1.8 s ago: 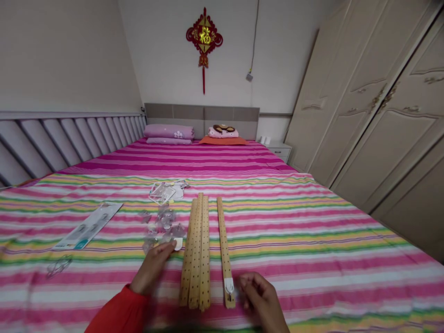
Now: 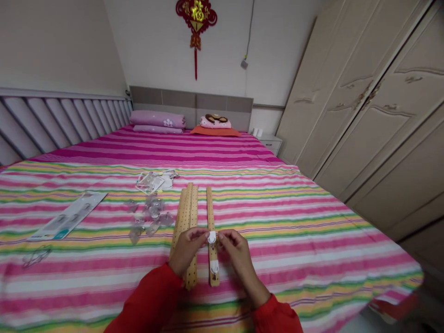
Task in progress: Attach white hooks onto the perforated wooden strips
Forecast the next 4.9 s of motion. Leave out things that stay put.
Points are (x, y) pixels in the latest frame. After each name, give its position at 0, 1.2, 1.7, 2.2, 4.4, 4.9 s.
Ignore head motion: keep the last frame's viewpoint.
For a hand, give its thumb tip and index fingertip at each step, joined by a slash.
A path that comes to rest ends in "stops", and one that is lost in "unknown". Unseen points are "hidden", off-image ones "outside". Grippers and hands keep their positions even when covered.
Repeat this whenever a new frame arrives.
white adhesive hook: (212, 238) (213, 248) stops
left hand: (211, 233)/(211, 233) (212, 243)/(212, 245) (210, 243)/(212, 245) (209, 249)/(214, 244) (141, 213)/(135, 215) (136, 208)/(132, 208)

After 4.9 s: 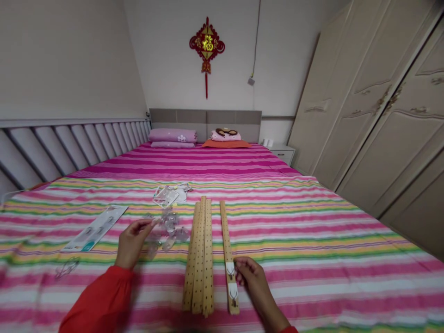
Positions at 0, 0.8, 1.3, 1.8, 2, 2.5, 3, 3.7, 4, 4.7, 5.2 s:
white adhesive hook: (154, 223) (223, 264) (231, 265) (232, 259) (230, 261) (228, 252) stops
left hand: (155, 223)/(152, 222) (222, 264)/(218, 263) (226, 260)/(228, 256) (232, 265)/(231, 250) (231, 265)/(230, 255) (233, 256)/(233, 256) (232, 246)/(230, 244) (228, 246)/(230, 246) (227, 247)/(228, 245) (224, 250)/(226, 246) (205, 239)/(208, 235)
right hand: (236, 262)/(235, 262) (228, 277)/(227, 262) (234, 269)/(233, 258) (235, 258)/(233, 248) (234, 254)/(232, 250) (231, 248)/(231, 246) (230, 244)/(232, 243) (231, 246)/(230, 245) (230, 245)/(230, 245) (231, 247)/(232, 247) (232, 246)/(232, 250)

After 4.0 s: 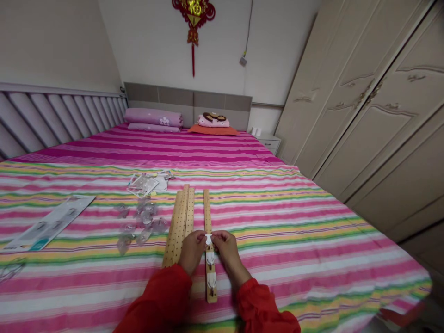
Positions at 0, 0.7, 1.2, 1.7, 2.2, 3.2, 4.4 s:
left hand: (208, 237)/(209, 235) (205, 240)/(207, 236) (184, 230)/(188, 226) (144, 223)/(152, 216) (146, 217)/(154, 210) (135, 228)/(142, 225) (136, 223)/(136, 225)

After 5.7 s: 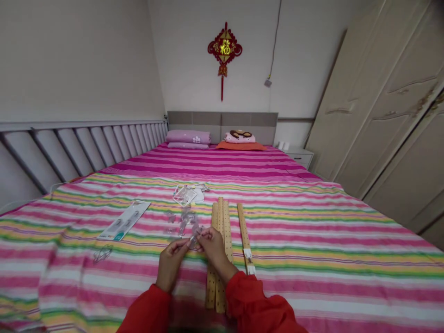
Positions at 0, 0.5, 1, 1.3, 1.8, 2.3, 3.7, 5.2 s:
white adhesive hook: (192, 240) (183, 242) (191, 241) (193, 245) (192, 241) (231, 244) (250, 236) (249, 232)
left hand: (192, 243)/(190, 241) (183, 244)/(180, 238) (188, 246)/(187, 237) (190, 250)/(190, 241) (190, 248)/(189, 241) (231, 251)/(230, 245) (253, 236)/(248, 235) (250, 230)/(246, 231)
right hand: (195, 234)/(201, 235) (199, 238)/(202, 239) (197, 236)/(195, 228) (197, 232)/(196, 231) (206, 241)/(202, 235) (234, 245)/(233, 241) (253, 235)/(254, 235) (252, 228)/(248, 232)

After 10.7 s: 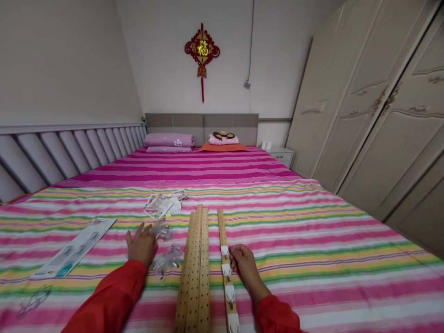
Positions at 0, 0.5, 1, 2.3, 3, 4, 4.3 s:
white adhesive hook: hidden (150, 232) (190, 248) (219, 266) (226, 267) (224, 237) (224, 237)
left hand: (152, 240)/(156, 239) (145, 234)/(146, 237) (188, 251)/(184, 250) (218, 269)/(216, 269) (223, 265)/(222, 264) (225, 234)/(222, 234) (222, 235)/(222, 234)
right hand: (230, 247)/(232, 251) (230, 247)/(231, 251) (227, 245)/(227, 250) (226, 273)/(227, 266) (226, 275)/(223, 269) (227, 235)/(231, 239) (227, 235)/(230, 239)

